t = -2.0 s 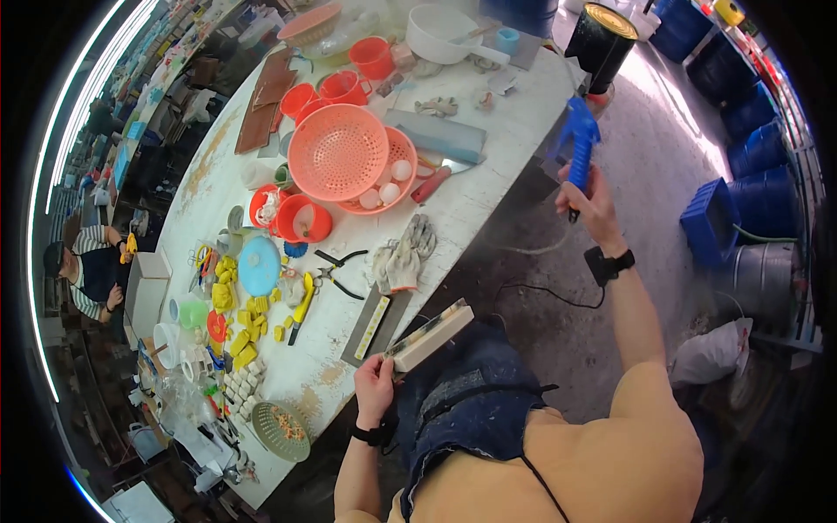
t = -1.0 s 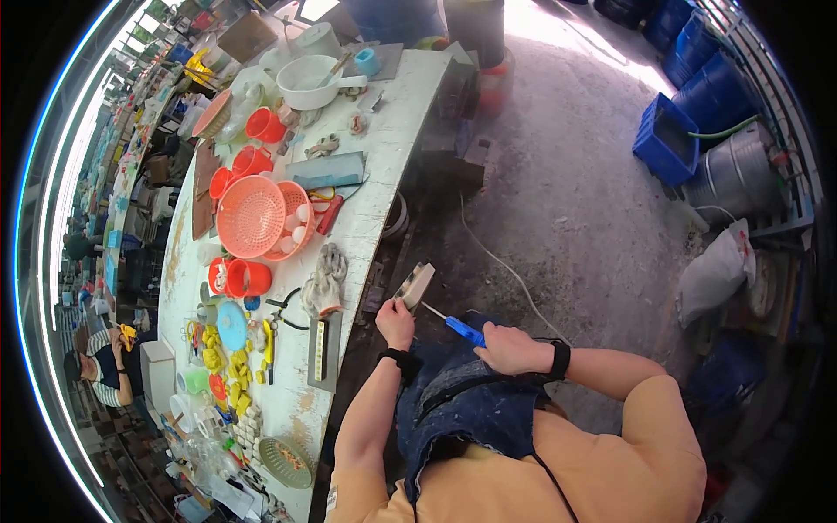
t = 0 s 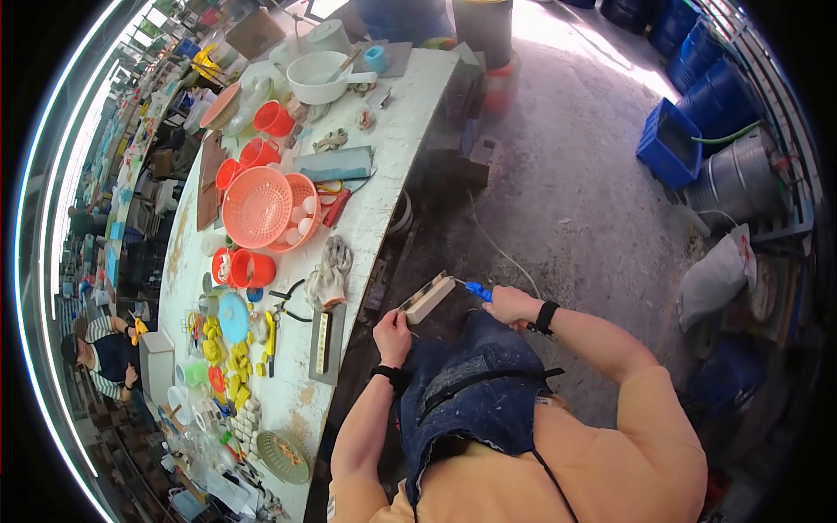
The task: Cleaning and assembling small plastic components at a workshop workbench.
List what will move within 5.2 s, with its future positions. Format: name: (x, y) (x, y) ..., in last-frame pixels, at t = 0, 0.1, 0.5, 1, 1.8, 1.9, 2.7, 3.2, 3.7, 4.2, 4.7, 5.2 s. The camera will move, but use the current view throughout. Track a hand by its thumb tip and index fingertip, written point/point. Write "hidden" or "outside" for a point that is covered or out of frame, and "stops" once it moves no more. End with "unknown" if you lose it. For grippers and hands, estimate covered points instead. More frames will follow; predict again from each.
blue air blow gun: (479, 290) (479, 291) (456, 325) (481, 295) (446, 335) (445, 338) (461, 308) (420, 321) (407, 331) (333, 281) (380, 310) (414, 359)
long cream mold block on worn board: (426, 298) (422, 302) (419, 305) (411, 315) (410, 318) (418, 315) (377, 374) (309, 391) (295, 394) stops
gray board with yellow-dotted mold strip: (326, 341) (326, 341) (326, 341) (326, 341) (326, 341) (326, 341) (326, 341) (326, 341) (318, 345) (318, 345) (310, 350) (361, 348)
left hand: (402, 312)/(402, 309) (397, 316)/(398, 315) (389, 319)/(398, 323) (378, 329)/(387, 333) (385, 332)/(389, 337) (389, 333)/(391, 337) (351, 410)/(357, 407) (311, 432)/(316, 426) (339, 374)/(319, 367) (350, 379)/(330, 377) (336, 378)/(346, 377) (383, 364)/(388, 366)
right hand: (485, 305)/(502, 311) (484, 307)/(501, 312) (467, 344)/(482, 338) (486, 306)/(501, 318) (462, 354)/(475, 345) (462, 347)/(477, 342) (466, 322)/(483, 327) (426, 335)/(443, 338) (412, 345)/(431, 346) (341, 294)/(361, 296) (387, 322)/(407, 319) (423, 364)/(446, 353)

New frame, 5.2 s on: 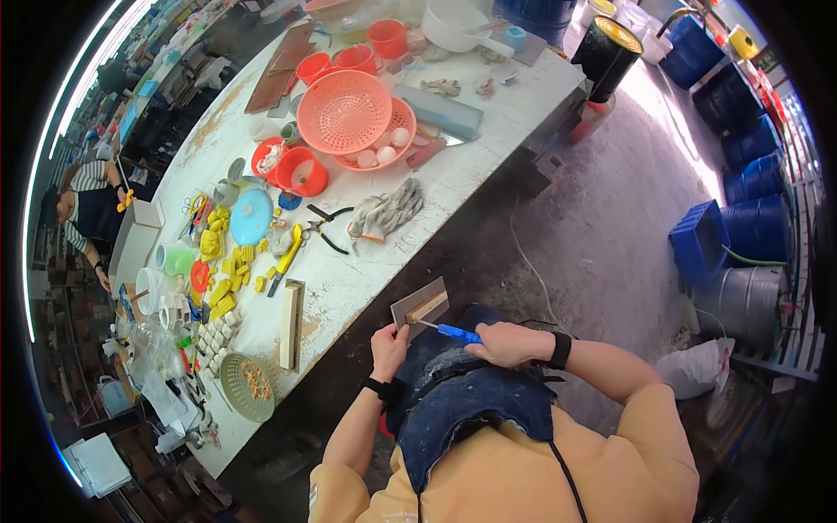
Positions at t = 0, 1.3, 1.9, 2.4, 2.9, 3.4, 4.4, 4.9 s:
blue air blow gun: (459, 335) (496, 300) (474, 264) (427, 248) (403, 277) (371, 279) (449, 257) (485, 317)
long cream mold block on worn board: (292, 324) (292, 324) (292, 324) (292, 324) (294, 323) (304, 337) (330, 321) (424, 316)
gray board with yellow-dotted mold strip: (422, 306) (424, 295) (355, 309) (337, 295) (317, 294) stops
left hand: (405, 327)/(407, 330) (398, 319)/(405, 320) (351, 346)/(359, 340) (341, 337)/(341, 335) (309, 360)/(291, 357) (319, 377)/(311, 381) (301, 358)/(311, 349) (393, 325)/(401, 323)
right hand: (470, 343)/(490, 340) (497, 320)/(513, 324) (476, 291)/(482, 289) (430, 269)/(439, 270) (422, 290)/(432, 283) (387, 289)/(401, 285) (456, 276)/(472, 284) (493, 332)/(513, 330)

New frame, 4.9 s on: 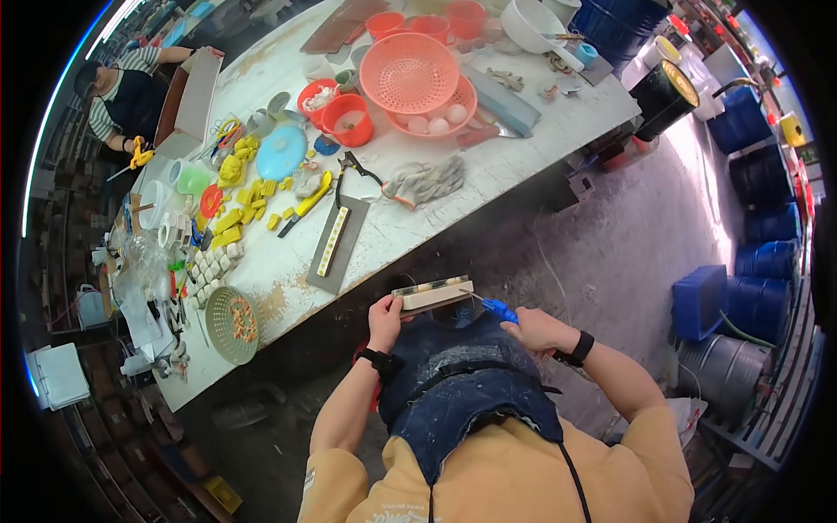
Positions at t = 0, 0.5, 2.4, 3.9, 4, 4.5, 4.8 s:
blue air blow gun: (500, 310) (491, 315) (495, 111) stops
long cream mold block on worn board: (434, 294) (416, 297) (295, 275) stops
left hand: (400, 296)/(409, 296) (382, 301)/(391, 300) (365, 372)/(371, 370) (289, 406)/(288, 408) (291, 410)/(290, 412) (314, 392)/(313, 392) (306, 385)/(306, 384)
right hand: (503, 327)/(521, 330) (499, 330)/(517, 334) (541, 198)/(544, 194) (392, 339)/(391, 334) (391, 333)/(390, 330) (407, 300)/(407, 297) (430, 321)/(430, 319)

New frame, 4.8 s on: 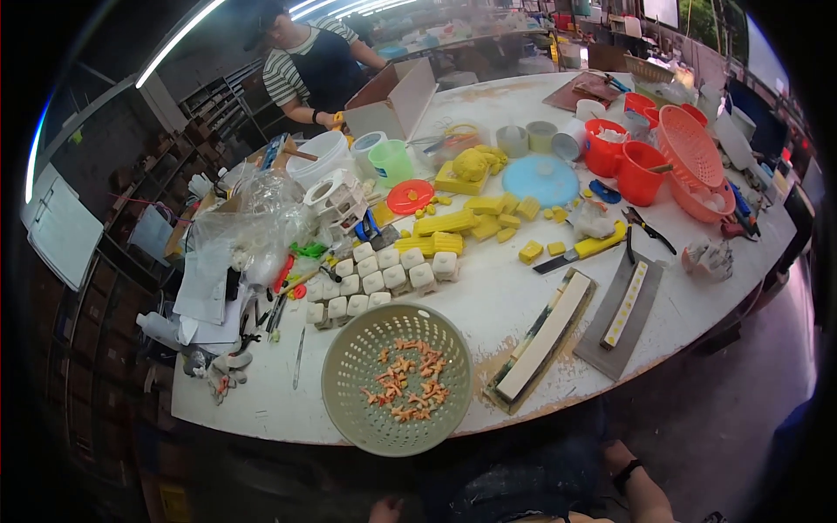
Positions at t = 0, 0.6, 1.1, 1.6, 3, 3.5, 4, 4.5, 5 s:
small orange plastic piece: hidden hidden hidden hidden (495, 434) (522, 411) (529, 389) (523, 379) (529, 374)
left hand: (402, 499)/(400, 496) outside unknown
right hand: (598, 457)/(597, 454) (572, 426)/(567, 415) (566, 416)/(560, 410) (561, 410)/(554, 405) (523, 423)/(517, 408) (533, 414)/(526, 401) (533, 393)/(530, 380) (528, 380)/(528, 369) (533, 376)/(535, 369)

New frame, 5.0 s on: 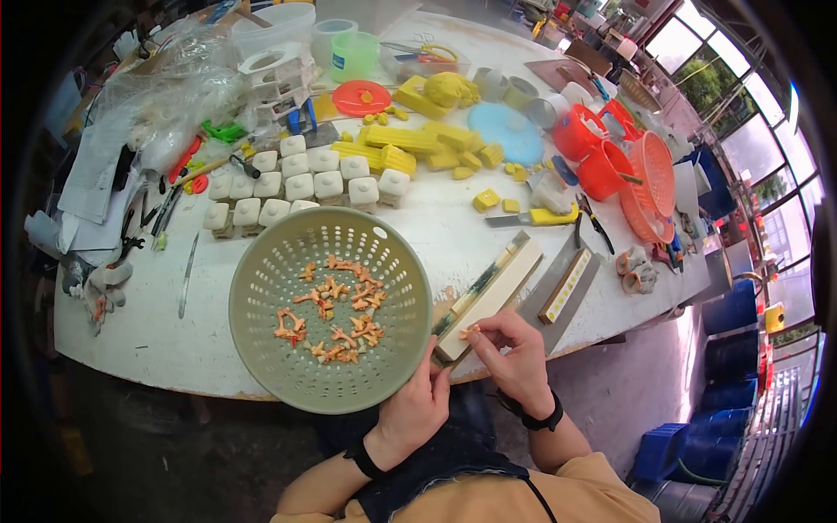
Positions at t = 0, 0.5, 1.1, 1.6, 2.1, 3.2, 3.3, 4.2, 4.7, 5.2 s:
small orange plastic piece: (468, 332) (432, 331) hidden hidden hidden hidden hidden hidden hidden hidden
small orange plastic piece: hidden hidden hidden hidden (407, 347) (465, 350) (465, 350) (463, 329) stops
left hand: (444, 372)/(433, 337) (331, 362)/(328, 330) (355, 324)/(350, 317) (356, 319)/(353, 313) (401, 357)/(394, 344) (460, 368)/(458, 351) (461, 368)/(459, 351) (452, 377)/(449, 356) stops
right hand: (472, 336)/(475, 328) (439, 334)/(442, 324) (448, 345)/(445, 329) (450, 348)/(446, 333) (458, 371)/(454, 349) (479, 345)/(472, 333) (479, 346)/(472, 335) (474, 337)/(472, 325) stops

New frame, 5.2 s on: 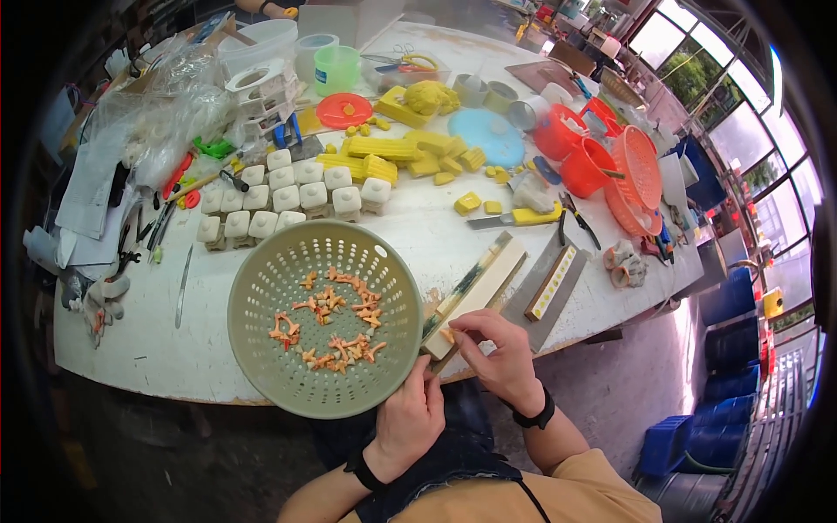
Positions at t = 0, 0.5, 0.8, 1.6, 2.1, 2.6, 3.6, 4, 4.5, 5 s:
long cream mold block on worn board: (475, 294) (475, 294) (475, 294) (475, 294) (470, 293) (470, 298) (481, 338) (355, 344) (181, 407) (194, 342)
green perforated basket: (324, 319) (324, 319) (324, 319) (324, 319) (324, 319) (324, 319) (324, 319) (324, 319) (308, 318) (358, 307)
small orange plastic piece: (447, 333) (463, 329) (454, 300) (450, 310) hidden hidden hidden hidden hidden hidden
left hand: (435, 382)/(427, 358) (412, 382)/(397, 354) (427, 393)/(420, 370) (418, 395)/(416, 372) (427, 368)/(415, 328) (440, 367)/(433, 332) (462, 403)/(446, 389) (358, 463)/(289, 429) (191, 473)/(170, 451) (153, 388)/(133, 347)
right hand: (460, 336)/(456, 323) (472, 329)/(469, 319) (465, 302)/(464, 292) (460, 329)/(458, 307) (485, 352)/(480, 338) (480, 374)/(468, 370) (501, 341)/(484, 346) (377, 397)/(359, 378) (382, 390)/(366, 371) (502, 341)/(504, 312)

